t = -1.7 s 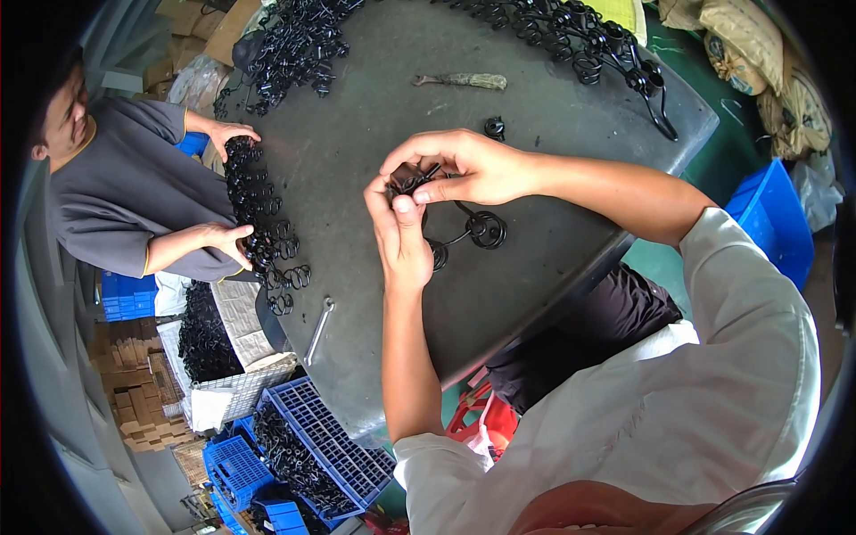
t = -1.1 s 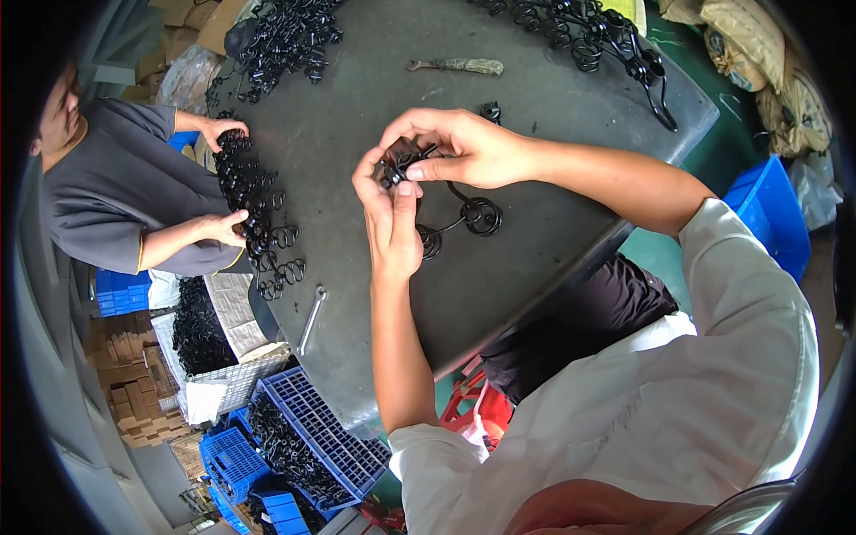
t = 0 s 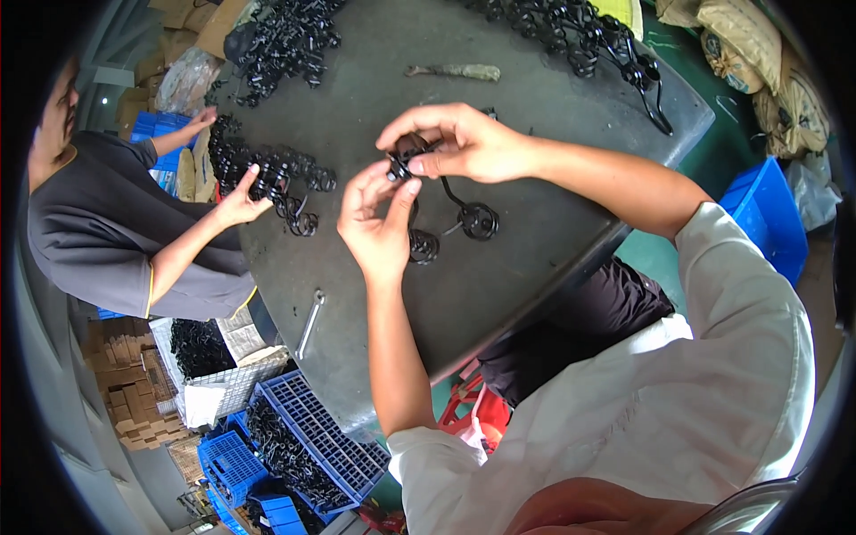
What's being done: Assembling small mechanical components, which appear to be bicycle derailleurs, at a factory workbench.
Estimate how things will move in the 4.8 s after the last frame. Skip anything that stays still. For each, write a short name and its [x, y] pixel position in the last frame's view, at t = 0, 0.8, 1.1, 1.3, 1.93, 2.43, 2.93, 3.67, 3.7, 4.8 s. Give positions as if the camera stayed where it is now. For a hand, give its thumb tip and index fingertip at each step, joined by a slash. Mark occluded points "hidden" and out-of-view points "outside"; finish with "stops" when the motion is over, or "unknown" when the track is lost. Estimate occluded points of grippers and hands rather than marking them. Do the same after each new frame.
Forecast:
left hand: [415, 184]/[387, 163] [418, 189]/[397, 167] [416, 193]/[393, 173] [405, 186]/[380, 166] [413, 196]/[395, 171] [413, 200]/[400, 177] [403, 205]/[392, 182] [406, 199]/[393, 174] [407, 199]/[393, 174] [415, 204]/[399, 181]
right hand: [415, 172]/[384, 151] [418, 167]/[394, 155] [418, 166]/[394, 154] [416, 168]/[392, 155] [419, 177]/[397, 165] [421, 180]/[403, 172] [421, 181]/[404, 173] [417, 164]/[407, 163] [418, 163]/[408, 163] [420, 184]/[410, 169]

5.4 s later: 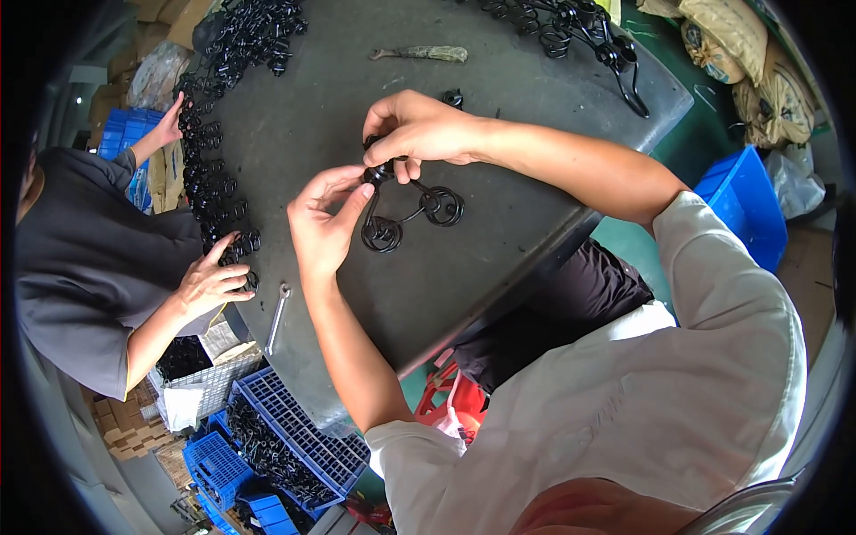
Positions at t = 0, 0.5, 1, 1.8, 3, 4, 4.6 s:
black wire saddle frame with coil springs and clamp: [399, 193] [395, 191] [395, 191] [403, 177] [402, 169] stops
left hand: [368, 186]/[360, 167] [366, 187]/[355, 164] [369, 184]/[353, 170] [375, 176]/[361, 161] [374, 168]/[371, 144] stops
right hand: [368, 160]/[372, 152] [360, 151]/[366, 151] [358, 150]/[367, 150] [363, 143]/[371, 143] [371, 129]/[374, 131] [379, 133]/[374, 118] [368, 144]/[377, 118]

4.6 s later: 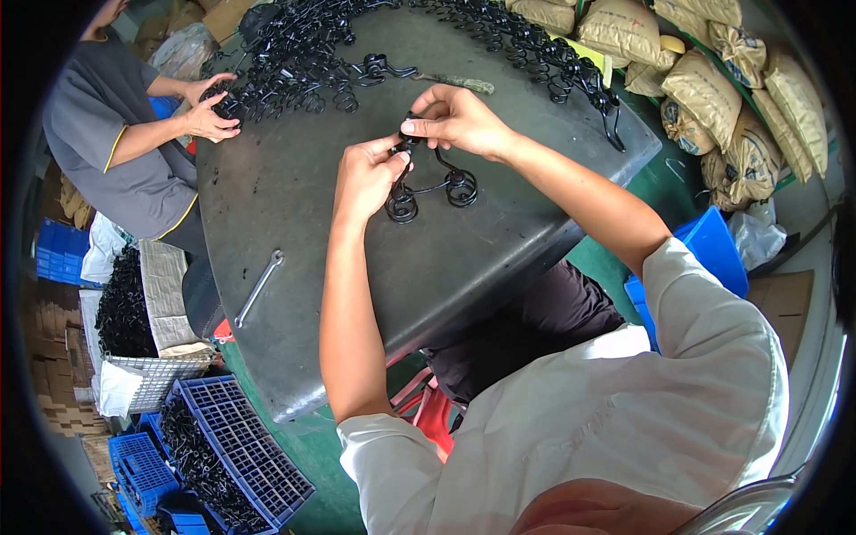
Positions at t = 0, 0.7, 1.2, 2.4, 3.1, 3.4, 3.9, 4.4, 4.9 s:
left hand: [405, 156]/[403, 141] [405, 157]/[406, 139] [404, 157]/[405, 138] [394, 157]/[396, 147] [393, 154]/[396, 153] [391, 156]/[394, 156] [390, 158]/[392, 157] [385, 158]/[394, 161] [382, 161]/[390, 169]
right hand: [407, 130]/[415, 116] [414, 134]/[419, 122] [419, 140]/[417, 132] [436, 143]/[432, 141] [438, 146]/[433, 143] [435, 147]/[431, 145] [432, 146]/[428, 146] [429, 146]/[426, 146] [432, 138]/[430, 140]

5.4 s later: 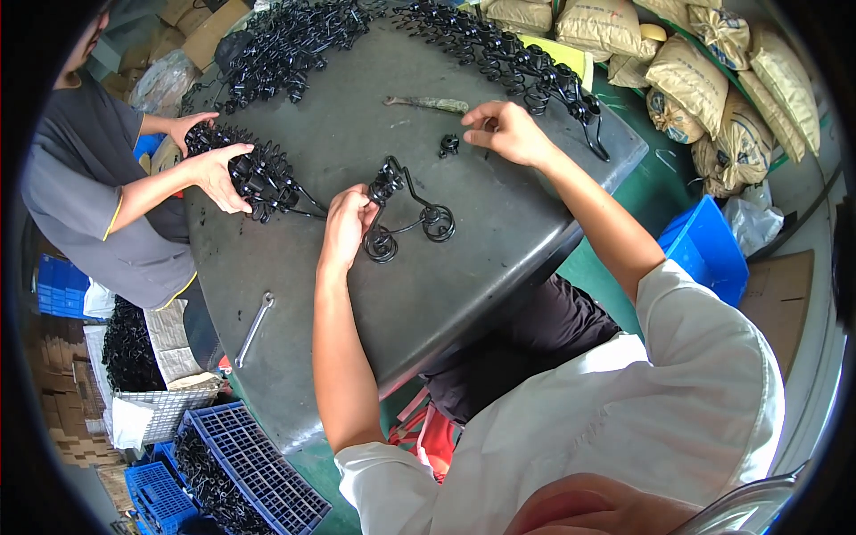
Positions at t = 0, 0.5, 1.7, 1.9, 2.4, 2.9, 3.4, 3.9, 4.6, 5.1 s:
small black clamp washer plate: [449, 144] [456, 144] [461, 147] [461, 149] [432, 156] [406, 171] [404, 175] [403, 177] stops
left hand: [361, 196]/[370, 188] [360, 191]/[369, 184] [357, 192]/[366, 184] [361, 192]/[367, 184] [360, 188]/[370, 185] [365, 189]/[372, 183] [363, 190]/[369, 203] [362, 192]/[368, 205] stops
right hand: [468, 136]/[467, 124] [463, 156]/[456, 138] [465, 158]/[451, 138] [465, 158]/[457, 144] [443, 149]/[436, 143] [418, 172]/[411, 162] [416, 180]/[409, 166] [416, 178]/[410, 169] [415, 189]/[407, 178] [417, 188]/[407, 176]

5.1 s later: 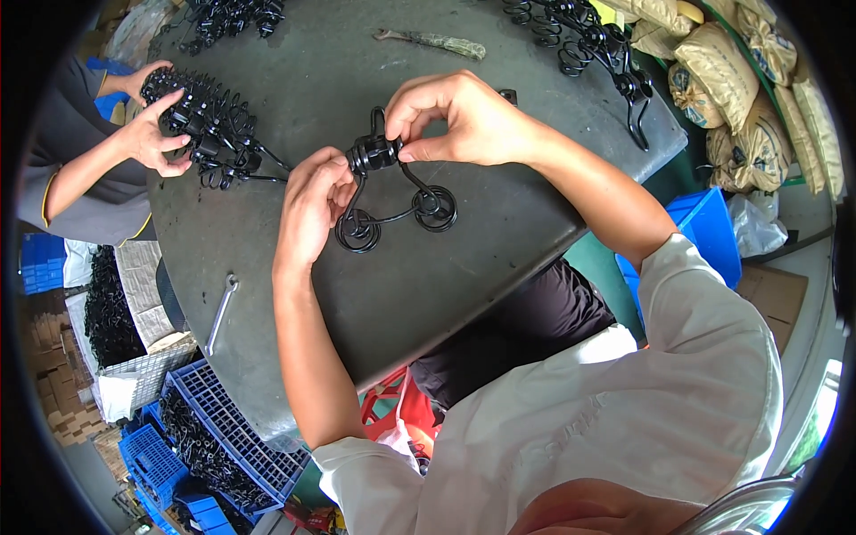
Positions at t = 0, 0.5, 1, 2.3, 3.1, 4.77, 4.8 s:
black wire saddle frame with coil springs and clamp: [387, 181] [387, 175] [387, 175] [379, 165] stops
small black clamp washer plate: [392, 148] [391, 139] [390, 140] [380, 129] stops
small black outer clamp cap: [508, 96] [508, 96] [508, 96] [403, 125] stops
left hand: [340, 157]/[346, 179] [347, 154]/[355, 166] [371, 174]/[364, 140] [357, 167]/[359, 136] [358, 169]/[365, 137] [360, 167]/[357, 131] [360, 167]/[357, 131]
right hand: [410, 155]/[397, 140] [407, 149]/[396, 130] [405, 149]/[394, 129] [413, 138]/[396, 120] [397, 140]/[384, 124] [449, 118]/[442, 102] [447, 120]/[441, 104]

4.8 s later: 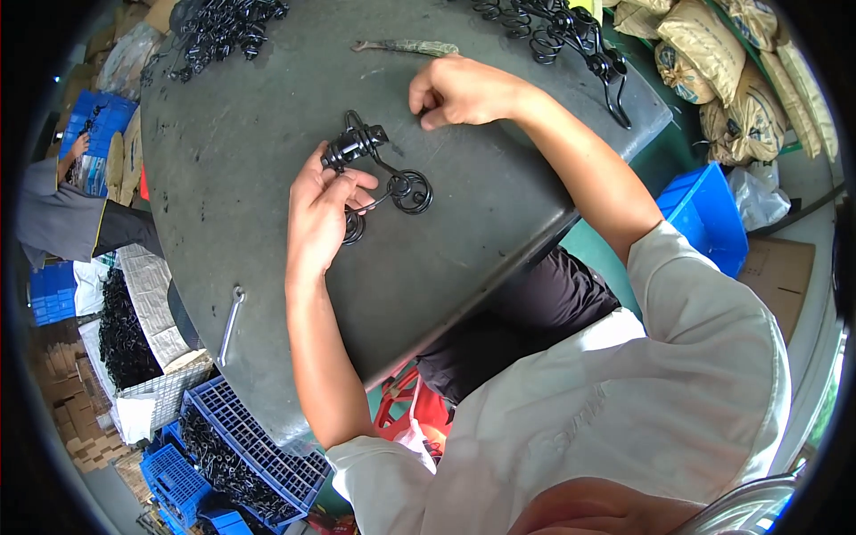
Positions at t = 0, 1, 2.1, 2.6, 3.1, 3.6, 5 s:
small black nut: [424, 114] [378, 137] stops
right hand: [429, 122]/[421, 107] [381, 135]/[376, 133] [387, 128]/[381, 118] [384, 139]/[373, 126] [383, 138]/[375, 129] [380, 130]/[375, 126] [373, 121]/[393, 146]

